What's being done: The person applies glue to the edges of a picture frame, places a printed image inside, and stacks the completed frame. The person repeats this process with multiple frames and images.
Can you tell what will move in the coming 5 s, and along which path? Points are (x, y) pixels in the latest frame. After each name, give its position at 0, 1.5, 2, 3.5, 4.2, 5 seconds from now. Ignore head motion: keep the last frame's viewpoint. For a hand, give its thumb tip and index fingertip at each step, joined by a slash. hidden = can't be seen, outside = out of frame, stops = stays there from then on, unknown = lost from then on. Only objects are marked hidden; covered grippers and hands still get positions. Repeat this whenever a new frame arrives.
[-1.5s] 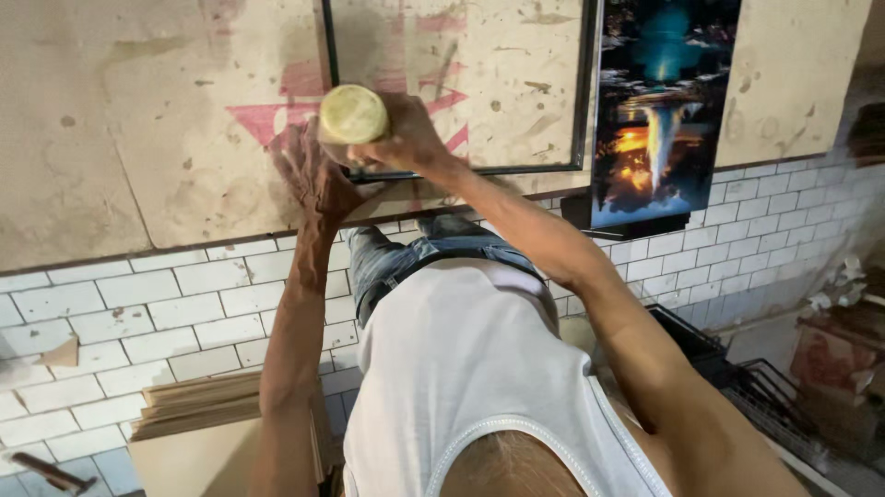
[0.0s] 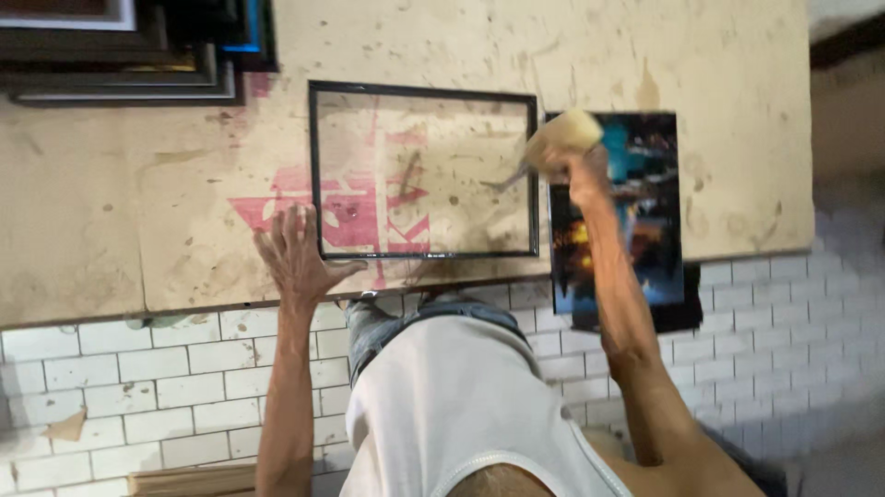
glue bottle with purple nozzle: (560, 141) (580, 71) stops
colorful waterfall sunset print: (617, 210) (616, 208) (633, 215) (418, 179) stops
left hand: (363, 265)/(310, 207) (548, 304)/(575, 292) (543, 315)/(578, 297) (339, 196)/(314, 165) (338, 260)/(305, 233) (313, 243)/(288, 225)
right hand: (554, 141)/(551, 137) (690, 302)/(689, 296) (696, 297)/(703, 292) (518, 194)/(537, 173) (525, 256)/(543, 240) (542, 240)/(559, 227)

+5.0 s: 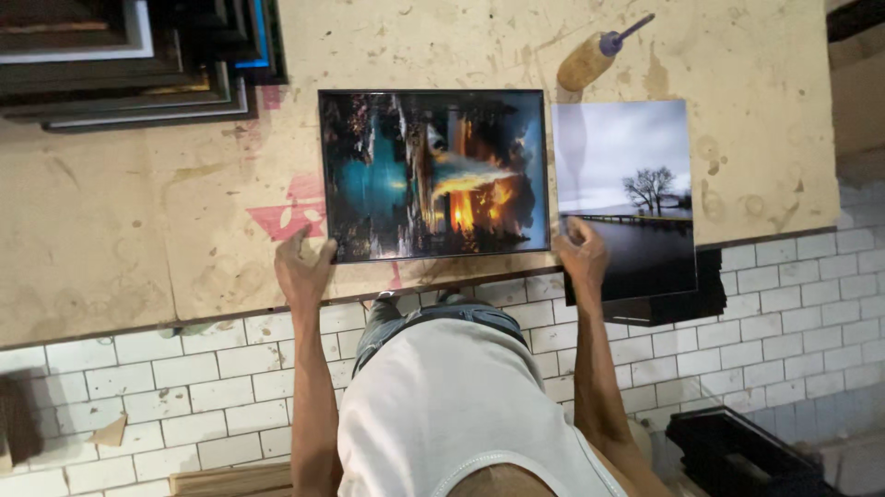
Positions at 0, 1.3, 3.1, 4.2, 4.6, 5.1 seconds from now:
black picture frame: (434, 175) (438, 191) outside outside hidden hidden
colorful waterfall sunset print: (434, 175) (438, 191) outside outside hidden hidden
left hand: (332, 243)/(308, 226) (317, 221)/(304, 206) unknown
right hand: (555, 232)/(572, 218) (555, 193)/(546, 174) outside outside (444, 144)/(441, 138) (476, 255)/(474, 251)

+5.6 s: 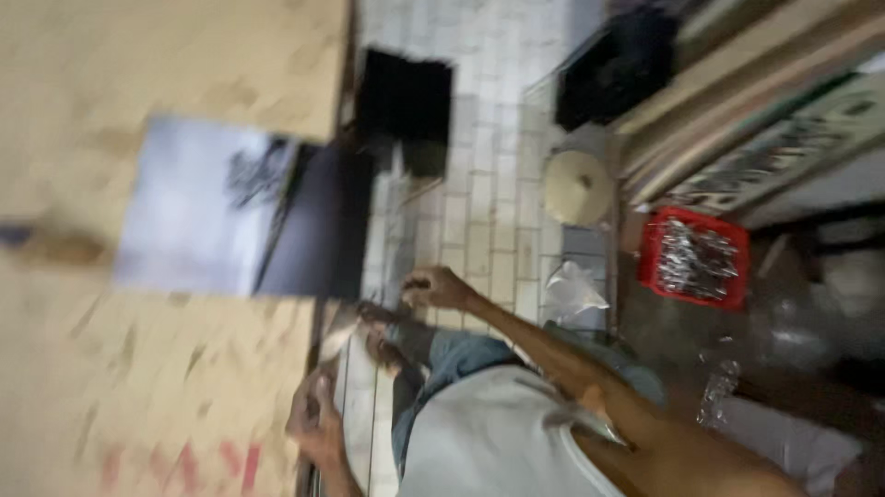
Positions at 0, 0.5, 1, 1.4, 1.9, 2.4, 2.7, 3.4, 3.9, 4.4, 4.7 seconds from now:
stack of empty black frames: (615, 66) (615, 66) (615, 66) (615, 66) (615, 66) (615, 66) (600, 90) (567, 97) (576, 67) (620, 88) (587, 110)
left hand: (323, 379)/(321, 371) (440, 235)/(439, 233) (537, 129)/(533, 125) (585, 28)/(580, 32) (600, 17)/(595, 28) (628, 20)/(624, 33) (634, 55)/(625, 71) (554, 66)/(544, 82) (575, 30)/(560, 49) (658, 80)/(633, 99) (646, 130)/(616, 143)
right hand: (405, 297)/(405, 285) (519, 244)/(513, 240) (627, 167)/(619, 170) (618, 172)/(607, 183) (623, 119)/(610, 132) (620, 137)/(617, 148) (629, 135)/(629, 146) (604, 135)/(603, 145) (604, 110)/(604, 123) (573, 72)/(572, 98) (529, 78)/(528, 104)

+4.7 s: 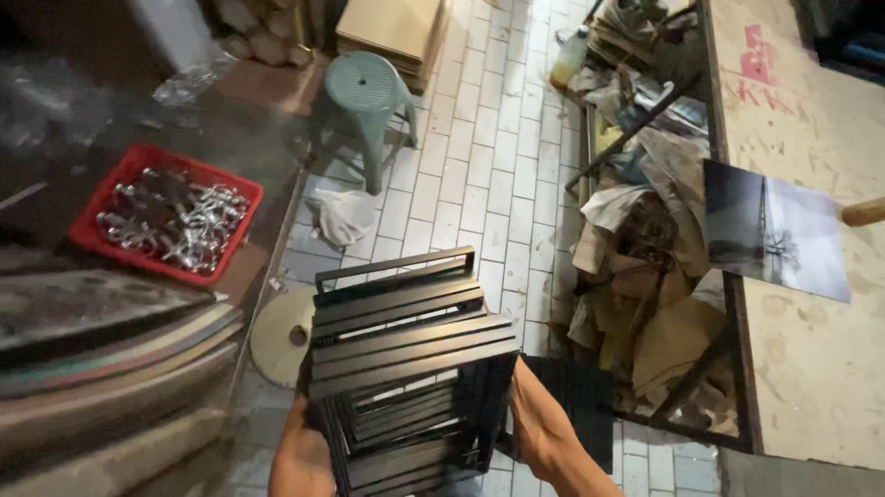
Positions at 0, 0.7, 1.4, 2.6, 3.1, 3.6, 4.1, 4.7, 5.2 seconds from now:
stack of empty black frames: (408, 380) (478, 256) (682, 124) (772, 159) (851, 153) (830, 180) (825, 168) (874, 153) (874, 153)
black picture frame: hidden hidden hidden hidden hidden hidden (829, 135) (884, 141) outside
left hand: (296, 366)/(324, 361) (386, 234)/(404, 252) (614, 20)/(617, 54) (804, 61)/(786, 97) outside/(870, 118) outside/(848, 146) (766, 102)/(747, 124) (847, 105)/(833, 117) (843, 103)/(861, 95)
right hand: (535, 385)/(512, 369) (554, 302)/(550, 287) (697, 245)/(684, 244) (749, 241)/(738, 247) outside outside (793, 245)/(771, 241) (883, 226)/(860, 219) (835, 243)/(813, 232)

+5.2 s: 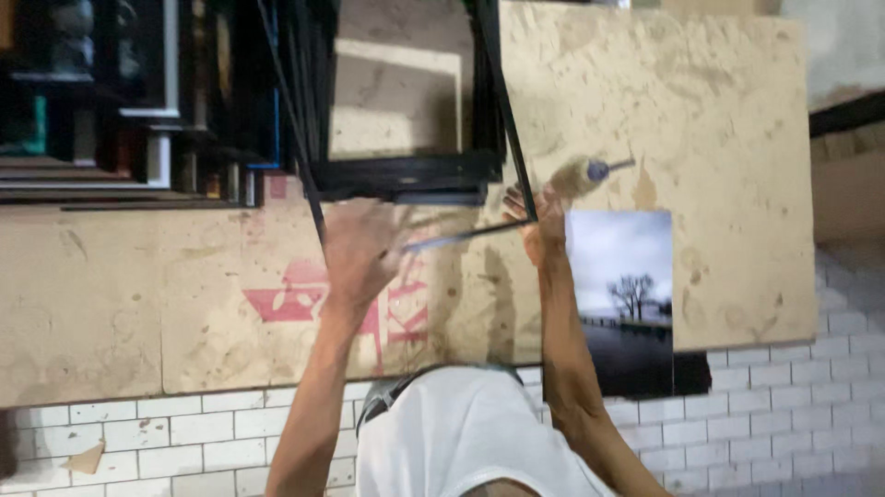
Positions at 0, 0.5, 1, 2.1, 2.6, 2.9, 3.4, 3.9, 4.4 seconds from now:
glue bottle with purple nozzle: (578, 177) (578, 177) (578, 177) (578, 177) (559, 192) (445, 330) outside (241, 460) (473, 332)
black picture frame: (398, 110) (433, 124) (418, 147) (370, 295) (358, 287) stops
left hand: (403, 230)/(391, 211) (434, 263)/(439, 242) (430, 288)/(436, 272) (336, 353)/(345, 361) (381, 400)/(378, 396) (385, 373)/(379, 353) (232, 469)/(226, 369) (256, 405)/(217, 356) (381, 377)/(340, 355)
right hand: (550, 185)/(516, 183) (517, 217)/(535, 203) (516, 210)/(540, 202) (575, 192)/(612, 166) (534, 179)/(560, 151) (444, 334)/(435, 296) (315, 436)/(235, 388) (315, 392)/(270, 326) (508, 301)/(472, 278)

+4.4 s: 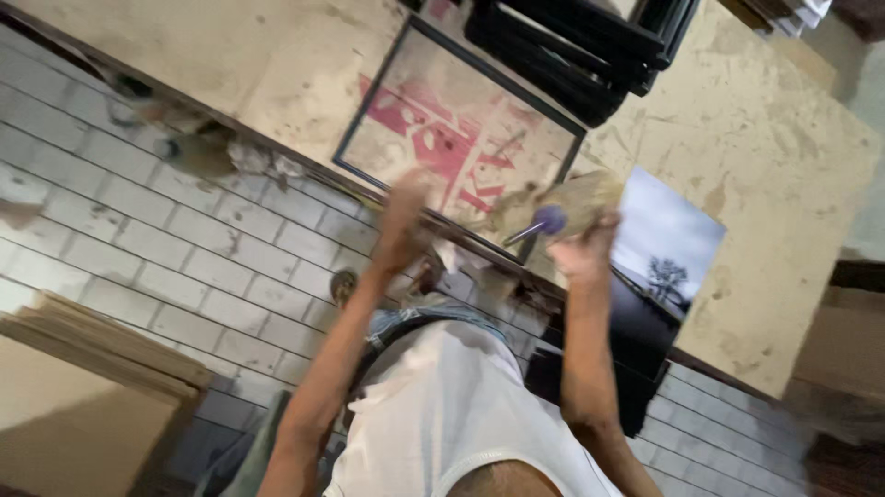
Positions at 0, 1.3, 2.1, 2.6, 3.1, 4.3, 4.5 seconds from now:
glue bottle with purple nozzle: (578, 207) (440, 152) (416, 166) (449, 95) (438, 51) (550, 200) (526, 265)
black picture frame: (459, 141) (469, 165) (466, 161) (468, 161) (468, 164) (458, 177) (458, 178)
left hand: (450, 224)/(433, 179) (380, 198)/(354, 165) (380, 202)/(356, 169) (380, 209)/(358, 176) (380, 211)/(356, 182) (360, 214)/(342, 207) (361, 213)/(344, 203)
right hand: (604, 210)/(576, 180) (443, 181)/(445, 161) (417, 188)/(419, 172) (442, 112)/(456, 93) (429, 68)/(453, 29) (531, 212)/(549, 185) (515, 281)/(528, 248)

